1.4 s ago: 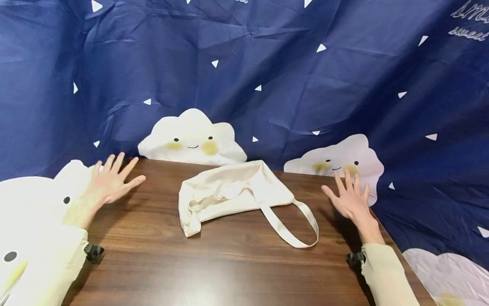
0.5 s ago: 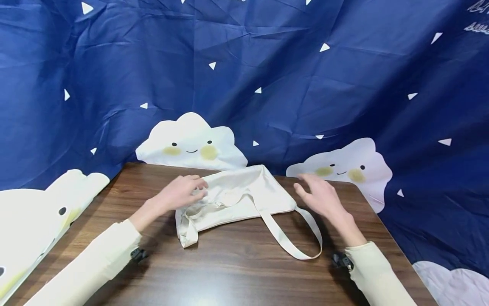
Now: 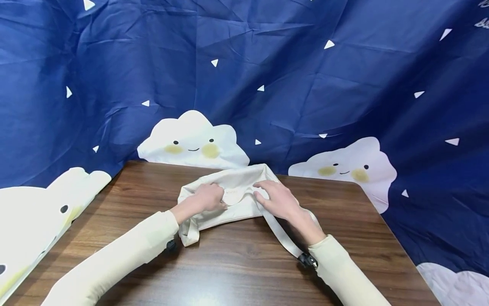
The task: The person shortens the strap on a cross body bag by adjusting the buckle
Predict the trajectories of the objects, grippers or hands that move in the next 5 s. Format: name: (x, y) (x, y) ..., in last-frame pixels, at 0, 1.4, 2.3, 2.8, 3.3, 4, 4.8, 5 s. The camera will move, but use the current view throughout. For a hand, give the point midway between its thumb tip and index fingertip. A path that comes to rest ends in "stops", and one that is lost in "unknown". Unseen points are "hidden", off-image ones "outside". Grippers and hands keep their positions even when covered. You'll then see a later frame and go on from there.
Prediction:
left hand: (227, 204) (233, 202) (247, 192) (249, 194) (249, 192) (248, 186) (249, 189) (251, 192)
right hand: (260, 189) (240, 202) (259, 192) stops

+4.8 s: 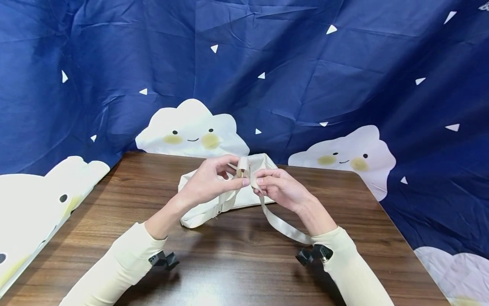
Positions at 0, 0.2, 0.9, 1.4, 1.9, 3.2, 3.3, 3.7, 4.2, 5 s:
cream canvas crossbody bag with adjustable strap: (233, 190) (233, 190) (234, 189) (240, 187) (246, 186) (240, 193) stops
left hand: (253, 175) (254, 178) (256, 183) (252, 180) (247, 176) (257, 181) (257, 183) stops
right hand: (261, 182) (261, 180) (267, 174) (284, 165) (300, 157) (268, 183) (268, 183) stops

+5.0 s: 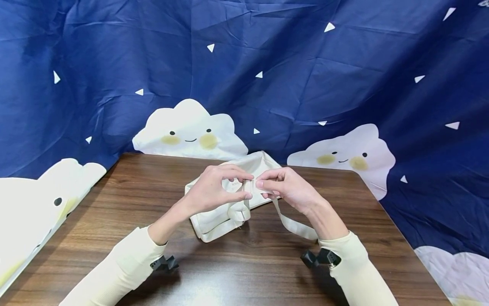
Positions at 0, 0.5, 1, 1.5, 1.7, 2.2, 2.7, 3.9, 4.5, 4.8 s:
left hand: (257, 187) (256, 183) (256, 185) (254, 182) (255, 183) (250, 173) (253, 179) (257, 184) (257, 187) (255, 189)
right hand: (263, 186) (264, 187) (263, 186) (268, 184) (264, 185) (268, 184) (264, 185) (259, 187) (275, 175) (293, 168)

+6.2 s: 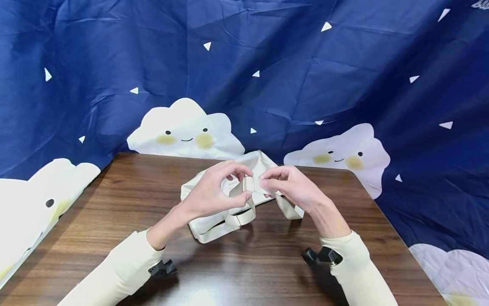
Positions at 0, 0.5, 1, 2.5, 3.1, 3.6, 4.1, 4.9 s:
left hand: (255, 185) (257, 186) (255, 179) (250, 170) (255, 176) (256, 180) (257, 188) (251, 185)
right hand: (266, 185) (262, 184) (265, 183) (272, 182) (267, 183) (265, 182) (265, 181) (305, 157)

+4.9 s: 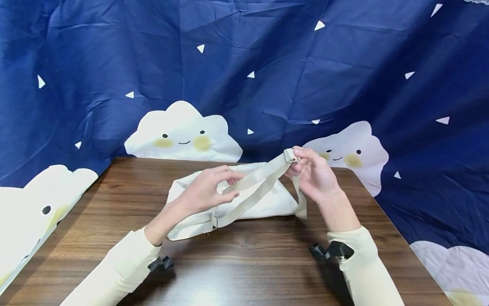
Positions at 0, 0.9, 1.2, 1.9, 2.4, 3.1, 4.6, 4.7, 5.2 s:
left hand: (246, 186) (256, 179) (252, 181) (253, 185) (251, 184) (253, 191) (246, 180) stops
right hand: (300, 157) (260, 181) (265, 182) (260, 183) (267, 184) (259, 188) (262, 184) (260, 183) (266, 188)

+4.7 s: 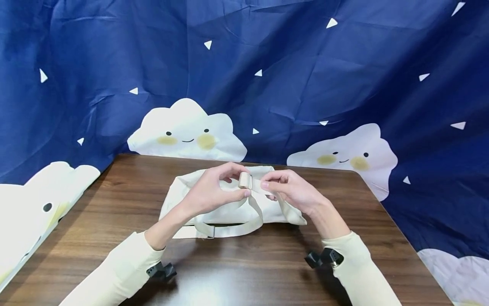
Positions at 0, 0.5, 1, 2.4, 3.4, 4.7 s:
cream canvas crossbody bag with adjustable strap: (231, 201) (230, 200) (229, 202) (222, 206) (223, 205) (220, 208)
left hand: (255, 183) (254, 181) (258, 187) (259, 194) (247, 188) (264, 201)
right hand: (267, 186) (273, 191) (267, 190) (271, 184) (292, 174) (268, 196)

